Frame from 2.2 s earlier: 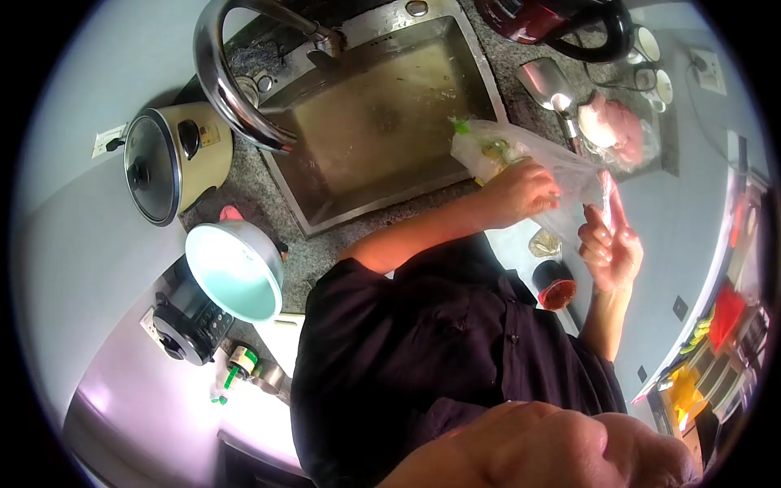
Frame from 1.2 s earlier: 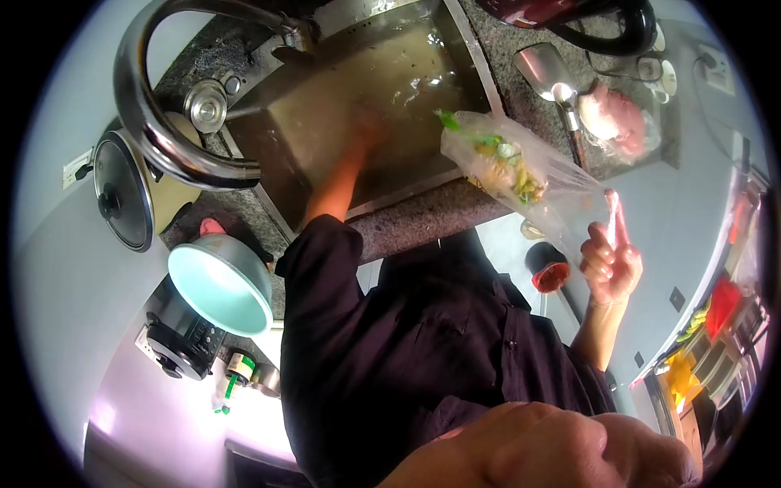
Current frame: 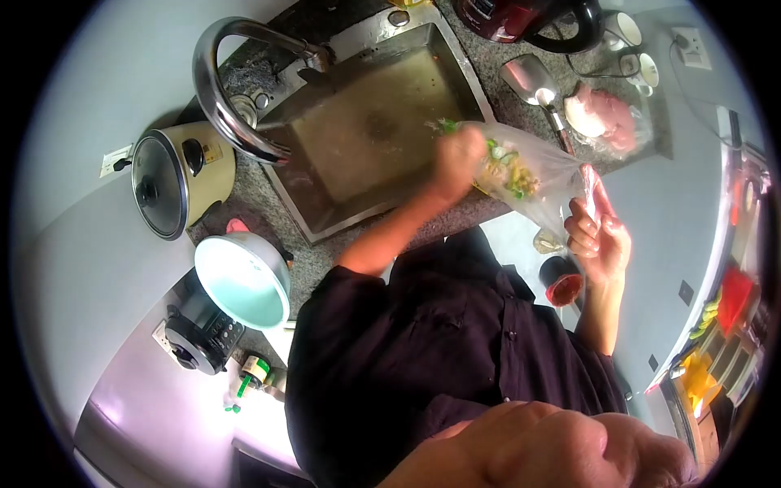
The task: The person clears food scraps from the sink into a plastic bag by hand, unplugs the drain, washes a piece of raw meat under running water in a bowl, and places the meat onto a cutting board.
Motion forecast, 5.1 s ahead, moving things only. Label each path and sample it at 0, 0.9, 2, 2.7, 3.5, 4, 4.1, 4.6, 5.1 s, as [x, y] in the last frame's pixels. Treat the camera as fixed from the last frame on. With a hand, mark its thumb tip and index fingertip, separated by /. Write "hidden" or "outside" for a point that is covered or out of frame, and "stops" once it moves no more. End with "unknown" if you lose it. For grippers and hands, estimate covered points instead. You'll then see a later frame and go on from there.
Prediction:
clear plastic bag of food scraps: [522, 173] [512, 161] [511, 165] [510, 163] [505, 164] [515, 175] [520, 175] [507, 170] [503, 163]
left hand: [478, 138]/[476, 154] [414, 128]/[415, 123] [390, 140]/[393, 135] [389, 122]/[389, 118] [381, 141]/[388, 127] [473, 153]/[474, 147] [501, 183]/[508, 172] [353, 160]/[346, 151] [388, 129]/[383, 121]

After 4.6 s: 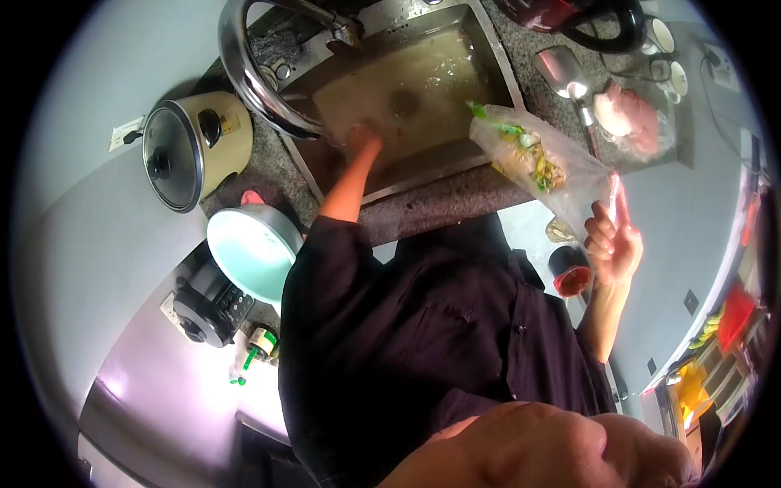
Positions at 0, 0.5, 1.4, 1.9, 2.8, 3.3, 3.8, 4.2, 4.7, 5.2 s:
left hand: [374, 135]/[367, 126] [411, 107]/[406, 97] [474, 117]/[477, 109] [340, 106]/[331, 108] [407, 117]/[411, 108] [407, 109]/[410, 106] [484, 98]/[489, 94] [464, 62]/[462, 54] [406, 106]/[404, 98] [407, 109]/[407, 97]

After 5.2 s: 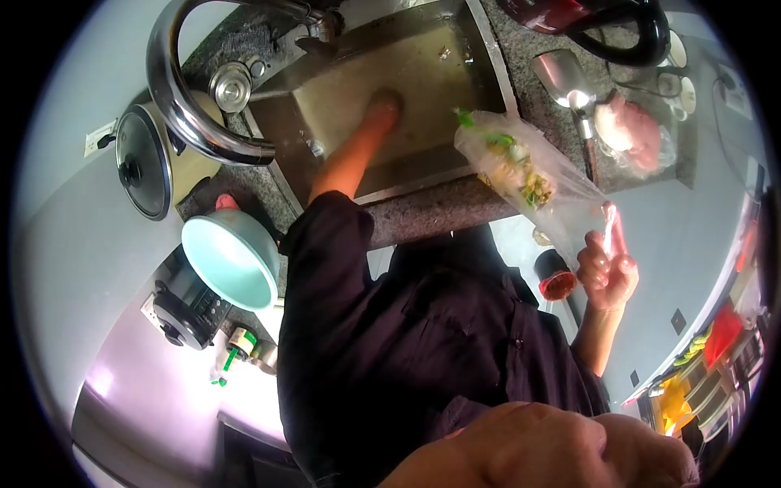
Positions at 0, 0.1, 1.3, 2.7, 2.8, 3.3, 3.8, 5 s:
clear plastic bag of food scraps: [528, 173] [527, 174] [536, 187] [525, 170] [523, 171] [521, 171] [532, 189] [524, 173]
left hand: [392, 108]/[393, 95] [393, 108]/[394, 96] [515, 186]/[519, 176] [401, 95]/[399, 86] [400, 105]/[395, 92] [398, 111]/[396, 102] [475, 134]/[478, 134] [407, 109]/[400, 101]

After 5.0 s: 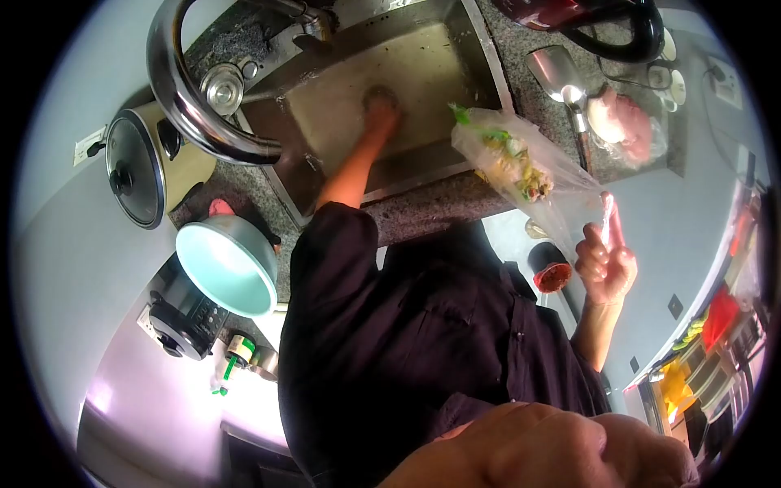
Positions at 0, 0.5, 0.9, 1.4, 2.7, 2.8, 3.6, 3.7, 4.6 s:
clear plastic bag of food scraps: [525, 167] [531, 185] [554, 206] [554, 205] [527, 170] [527, 172] [545, 181] [536, 174] [535, 173]
green vegetable leaf scrap: [460, 115] [460, 115] [460, 115] [454, 115] [524, 165] stops
left hand: [399, 108]/[392, 100] [390, 105]/[390, 103] [529, 184]/[534, 174] [454, 100]/[458, 98] [397, 124]/[387, 108] [396, 120]/[387, 104] [496, 158]/[501, 147] [403, 129]/[394, 112] [390, 118]/[387, 110]
right hand: [622, 254]/[604, 192] [627, 261]/[606, 199] [634, 263]/[611, 200] [644, 272]/[626, 208] [626, 256]/[610, 197] [625, 255]/[609, 197] [634, 247]/[612, 189] stops

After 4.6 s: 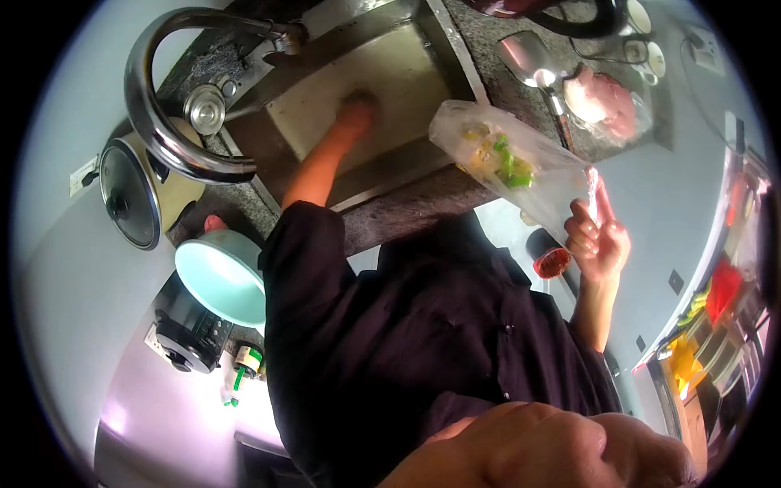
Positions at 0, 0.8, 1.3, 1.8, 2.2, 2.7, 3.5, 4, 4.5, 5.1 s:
clear plastic bag of food scraps: [508, 160] [507, 160] [505, 157] [502, 158] [502, 162] [509, 186] [516, 249] [531, 242] [525, 215] [489, 162]
round metal drain strainer basket: [359, 104] [359, 104] [359, 104] [359, 104] [359, 104] [328, 120] [303, 165] [448, 193] [479, 163] [284, 124]
left hand: [371, 120]/[368, 113] [368, 128]/[356, 114] [364, 103]/[359, 98] [371, 114]/[367, 110] [377, 116]/[371, 116] [341, 131]/[341, 125] [312, 186]/[310, 182] [445, 209]/[445, 198] [458, 143]/[465, 140] [367, 110]/[359, 98]
right hand: [615, 224]/[589, 170] [617, 222]/[589, 165] [613, 220]/[586, 166] [609, 224]/[584, 170] [604, 234]/[578, 180] [608, 245]/[581, 188] [603, 277]/[580, 222] [607, 268]/[588, 214] [613, 258]/[593, 204] [599, 234]/[581, 183]

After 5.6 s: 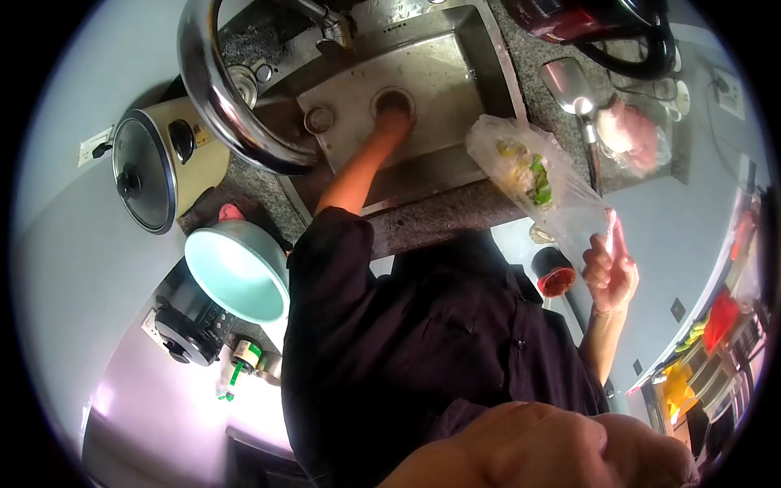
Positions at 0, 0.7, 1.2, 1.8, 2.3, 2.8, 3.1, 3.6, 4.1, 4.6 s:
clear plastic bag of food scraps: [531, 176] [539, 179] [546, 191] [609, 251] [645, 307] [632, 263] [631, 267] [605, 257] [575, 205] [634, 378]
round metal drain strainer basket: [320, 120] [393, 108] [392, 107] [392, 107] [392, 107] [392, 107] [392, 107] [392, 107] [392, 107] hidden
left hand: [413, 118]/[402, 115] [403, 123]/[395, 94] [486, 127]/[472, 115] [536, 204]/[532, 206] [632, 309]/[634, 312] [608, 248]/[617, 248] [635, 267]/[637, 252] [609, 226]/[608, 209] [487, 168]/[494, 170] [633, 338]/[658, 324]
right hand: [622, 260]/[610, 209] [629, 263]/[612, 211] [636, 276]/[618, 234] [660, 277]/[664, 270] [624, 308]/[651, 282] [630, 267]/[620, 258] [617, 272]/[615, 263] [622, 265]/[631, 254] [591, 239]/[587, 231] [654, 373]/[644, 371]

